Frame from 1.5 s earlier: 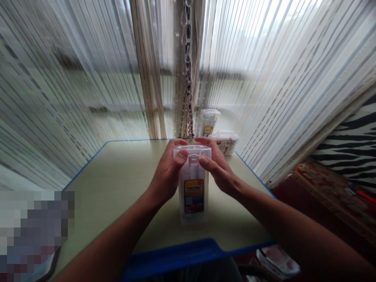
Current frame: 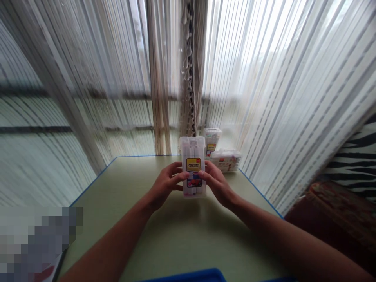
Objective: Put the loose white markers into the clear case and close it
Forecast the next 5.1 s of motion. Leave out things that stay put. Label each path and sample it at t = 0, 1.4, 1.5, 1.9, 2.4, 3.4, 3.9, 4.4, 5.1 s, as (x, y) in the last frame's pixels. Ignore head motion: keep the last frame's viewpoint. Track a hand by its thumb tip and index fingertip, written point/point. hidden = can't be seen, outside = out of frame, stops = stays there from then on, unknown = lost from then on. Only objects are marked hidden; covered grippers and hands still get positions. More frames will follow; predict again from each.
clear plastic marker case with yellow label: (193, 166) (190, 165) (189, 167) (187, 168) (187, 167) (187, 166) (188, 166) (190, 166) (187, 170)
right hand: (199, 172)/(196, 162) (188, 185)/(195, 162) (194, 179)/(195, 162) (199, 177)/(195, 162) (199, 178)/(194, 163) (199, 177)/(194, 163) (189, 184)/(192, 165) (188, 191)/(193, 168) (191, 194)/(190, 169)

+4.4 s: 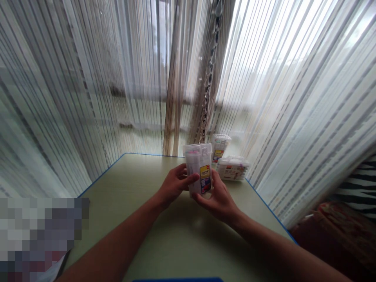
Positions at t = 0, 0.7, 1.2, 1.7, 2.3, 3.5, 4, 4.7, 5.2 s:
clear plastic marker case with yellow label: (199, 169) (195, 173) (192, 168) (191, 168) (193, 169) (200, 170) (201, 173) (193, 166) (196, 165)
left hand: (200, 176)/(198, 169) (195, 177)/(196, 166) (190, 170)/(190, 159) (189, 169)/(189, 159) (193, 173)/(191, 161) (203, 188)/(197, 170) (201, 189)/(199, 173) (196, 176)/(190, 162) (193, 170)/(190, 157)
right hand: (195, 194)/(201, 172) (198, 198)/(198, 173) (195, 198)/(199, 170) (193, 203)/(195, 173) (192, 200)/(197, 173) (200, 193)/(200, 175) (201, 196)/(202, 175) (198, 191)/(199, 174) (198, 191)/(197, 176)

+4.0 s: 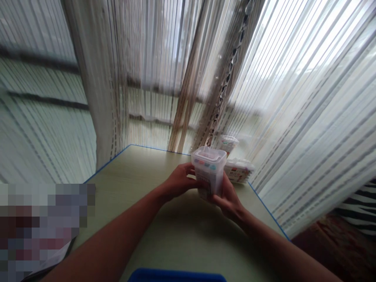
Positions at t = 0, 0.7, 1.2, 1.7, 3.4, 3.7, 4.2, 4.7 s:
clear plastic marker case with yellow label: (209, 172) (201, 165) (205, 164) (207, 164) (211, 171) (211, 172) (207, 169) (205, 168)
left hand: (208, 188)/(206, 172) (205, 174)/(198, 160) (202, 168)/(198, 155) (203, 171)/(198, 155) (211, 182)/(210, 166) (210, 183)/(207, 165) (208, 177)/(208, 166) (213, 192)/(209, 170)
right hand: (207, 195)/(209, 174) (204, 190)/(205, 173) (205, 189)/(204, 175) (206, 185)/(205, 172) (207, 196)/(205, 174) (209, 197)/(205, 175) (202, 194)/(204, 174) (197, 199)/(203, 174)

